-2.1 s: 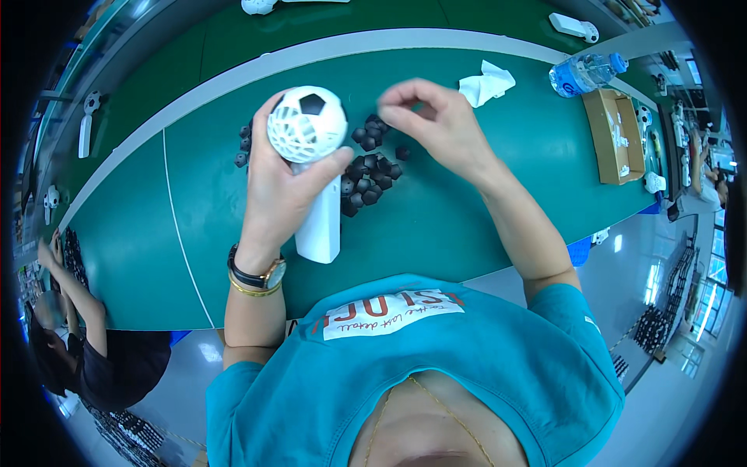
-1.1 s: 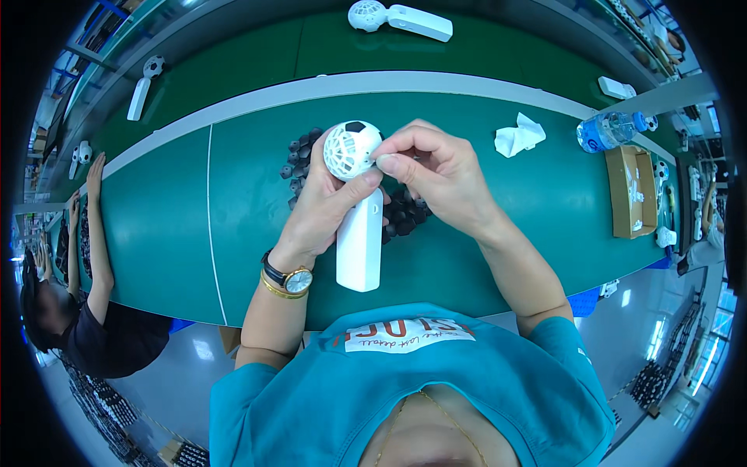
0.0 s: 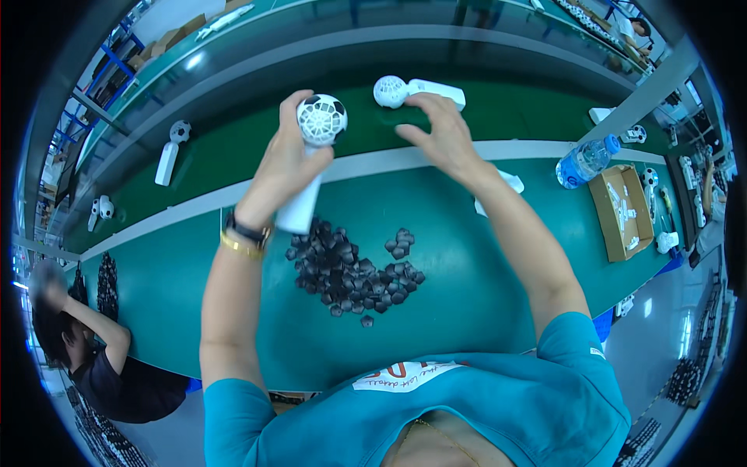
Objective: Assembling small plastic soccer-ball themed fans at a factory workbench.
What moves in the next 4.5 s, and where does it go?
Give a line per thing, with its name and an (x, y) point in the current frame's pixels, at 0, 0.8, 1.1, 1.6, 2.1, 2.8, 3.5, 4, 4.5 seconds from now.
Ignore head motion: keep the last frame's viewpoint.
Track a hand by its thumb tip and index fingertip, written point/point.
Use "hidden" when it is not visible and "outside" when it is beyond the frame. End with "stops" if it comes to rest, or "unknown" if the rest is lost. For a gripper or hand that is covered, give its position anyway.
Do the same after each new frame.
white soccer-ball handheld fan: (310, 158) (287, 140) stops
white soccer-ball handheld fan: (418, 92) (375, 154) (350, 226) (296, 226) (299, 228) (317, 229) (301, 236) (262, 237) (269, 240)
black plastic pentagon piece: hidden hidden hidden (406, 274) (400, 266) (335, 283) (326, 284) (285, 265) (291, 264)
black plastic pentagon piece: hidden hidden hidden hidden hidden hidden hidden (377, 250) (359, 256)
left hand: (324, 150)/(311, 95) (341, 182)/(323, 132) (324, 256)/(337, 234) (263, 239)/(309, 234) (279, 244)/(315, 237) (313, 262)/(320, 243) (294, 267)/(302, 242) (259, 258)/(279, 234) (266, 257)/(292, 238)
right hand: (404, 131)/(410, 101) (420, 167)/(422, 127) (411, 212)/(411, 179) (410, 280)/(407, 266) (410, 270)/(405, 263) (340, 283)/(336, 273) (325, 276)/(327, 253) (381, 245)/(383, 236) (357, 259)/(366, 255)

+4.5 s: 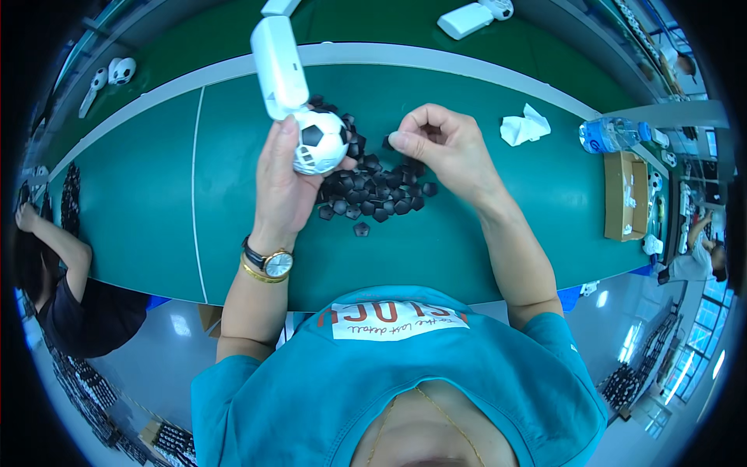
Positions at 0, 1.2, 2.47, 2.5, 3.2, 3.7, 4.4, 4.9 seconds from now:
white soccer-ball handheld fan: (294, 99) (301, 113) (283, 98) (283, 94) (327, 86) (329, 87) (332, 87) (407, 84)
black plastic pentagon piece: hidden hidden (392, 132) (389, 130) (356, 126) (356, 129) (355, 125) (465, 61)
left hand: (284, 121)/(317, 107) (288, 126)/(326, 111) (262, 106)/(309, 92) (261, 100)/(309, 86) (288, 73)/(356, 66) unknown
right hand: (389, 144)/(399, 143) (391, 130)/(395, 128) (402, 140)/(394, 138) (397, 135)/(389, 132) (363, 128)/(374, 117) (367, 131)/(375, 119) (371, 126)/(384, 114) (484, 61)/(471, 60)

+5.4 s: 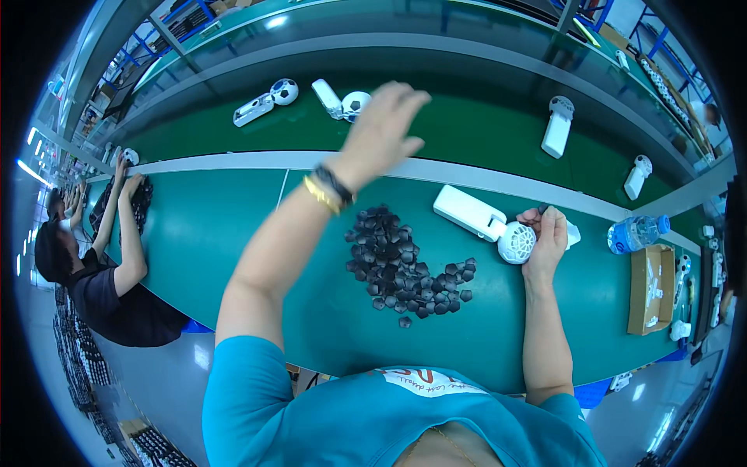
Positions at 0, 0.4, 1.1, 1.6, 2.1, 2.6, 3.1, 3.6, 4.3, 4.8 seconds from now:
white soccer-ball handheld fan: (487, 224) (449, 216) (449, 216) (449, 216) (449, 216) (449, 216) (422, 205) (401, 203) (399, 204) (437, 202)
white soccer-ball fan with folded handle: (343, 104) (324, 123) (242, 198) stops
soccer-ball fan with open handle: (266, 102) (266, 102) (266, 102) (246, 96) (198, 226) (211, 219) stops
black plastic pentagon piece: (543, 211) (541, 213) (521, 258) (506, 254) (509, 246) (501, 202) (465, 195) (426, 229) (417, 231) hidden
left hand: (420, 142)/(425, 105) (338, 155)/(346, 118) (293, 115)/(289, 78) (249, 101)/(250, 78) (210, 239)/(203, 221) (401, 243)/(414, 227) (416, 184)/(446, 197) (380, 176)/(423, 184) (372, 177)/(421, 183) (402, 237)/(407, 196)
right hand: (550, 210)/(540, 211) (551, 211)/(543, 210) (525, 259)/(528, 253) (507, 258)/(510, 251) (514, 245)/(515, 239) (509, 200)/(509, 196) (475, 197)/(474, 188) (428, 231)/(439, 225) (415, 234)/(429, 180) (458, 207)/(457, 158)

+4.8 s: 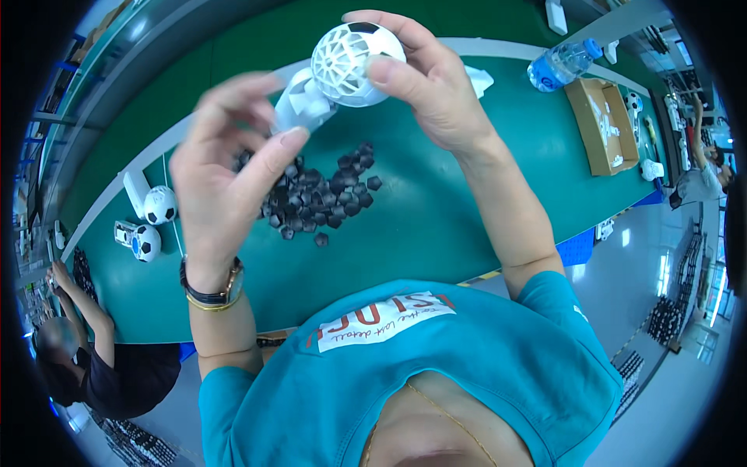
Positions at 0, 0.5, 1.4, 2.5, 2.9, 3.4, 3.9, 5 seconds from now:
white soccer-ball handheld fan: (335, 79) (261, 160) (306, 131) (331, 145) (301, 107) (323, 81) (333, 85) (292, 89)
crumpled white wiping cloth: (479, 81) (479, 81) (479, 81) (479, 81) (479, 81) (402, 67) (339, 42) (302, 62)
black plastic pentagon piece: hidden (372, 178) (326, 118) (347, 119) (315, 115) hidden hidden hidden
left hand: (313, 142)/(305, 98) (287, 159)/(266, 121) (341, 132)/(307, 84) (365, 134)/(329, 94) (342, 135)/(310, 63) (358, 104)/(317, 41) (365, 101)/(315, 45) (334, 106)/(279, 60)
right hand: (365, 76)/(346, 30) (377, 173)/(376, 162) (330, 119)/(339, 108) (342, 118)/(348, 69) (443, 85)/(453, 67) (418, 60)/(413, 46) (345, 48)/(321, 32) (312, 54)/(283, 41)

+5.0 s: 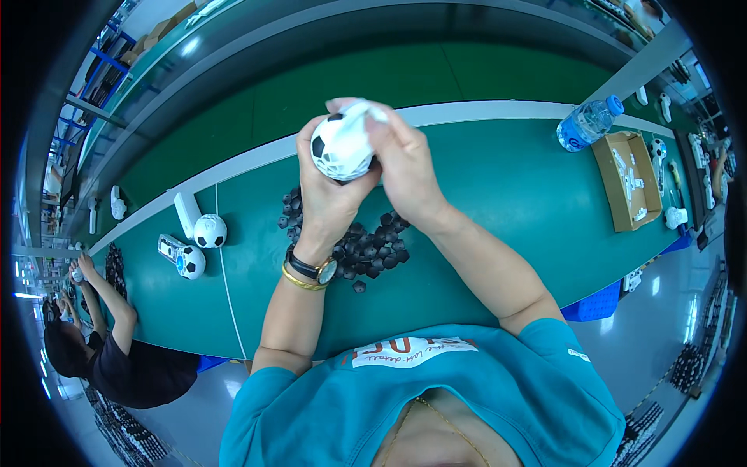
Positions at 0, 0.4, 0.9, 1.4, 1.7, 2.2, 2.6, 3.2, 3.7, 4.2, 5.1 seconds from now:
white soccer-ball handheld fan: (343, 149) (338, 150) (320, 142) (328, 165) (392, 180) (401, 53) (412, 56) (474, 66) stops
white soccer-ball handheld fan: (675, 217) (675, 217) (675, 217) (675, 217) (675, 217) (675, 217) (675, 217) (678, 229) (668, 209) (289, 214) (268, 195)
crumpled white wiping cloth: (354, 128) (407, 80) (287, 114) (353, 74) (354, 109) (503, 199) stops
left hand: (379, 167)/(332, 119) (364, 165)/(328, 116) (339, 152)/(323, 118) (285, 129)/(332, 121) (345, 127)/(383, 148) (397, 20)/(378, 20) (404, 33)/(382, 20) (365, 72)/(342, 47) (501, 292)/(490, 219) (320, 240)/(315, 201) (291, 221)/(290, 190)
right hand: (362, 122)/(337, 105) (401, 86)/(372, 70) (306, 100)/(289, 105) (362, 71)/(331, 70) (375, 102)/(360, 103) (529, 180)/(531, 166) (662, 211)/(671, 215) (672, 217)/(679, 221) (629, 251)/(662, 252) (388, 222)/(384, 203) (401, 202)/(399, 197)

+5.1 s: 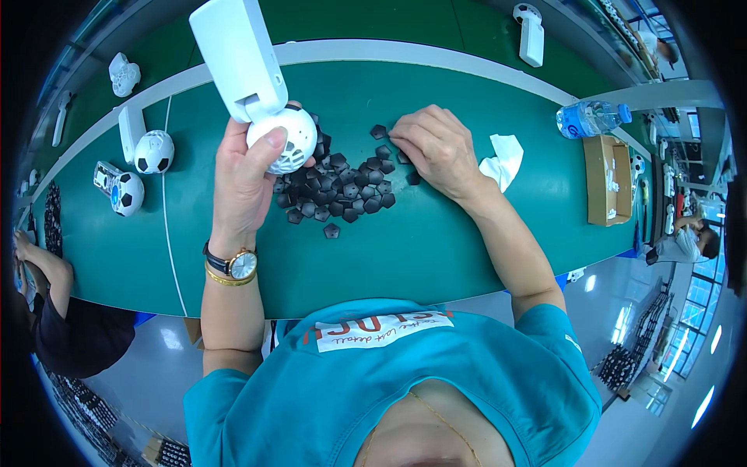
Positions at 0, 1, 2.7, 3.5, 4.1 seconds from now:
white soccer-ball handheld fan: (257, 91) (255, 94) (263, 103) (267, 108) (283, 97)
black plastic pentagon piece: (393, 137) (350, 121) (274, 135) (278, 112) (300, 95)
left hand: (277, 128)/(279, 95) (257, 118)/(271, 90) (251, 117)/(276, 97) (246, 106)/(291, 99) (268, 91)/(311, 84)
right hand: (398, 139)/(399, 132) (354, 124)/(355, 118) (420, 152)/(417, 141) (411, 156)/(412, 151) (340, 119)/(344, 112)

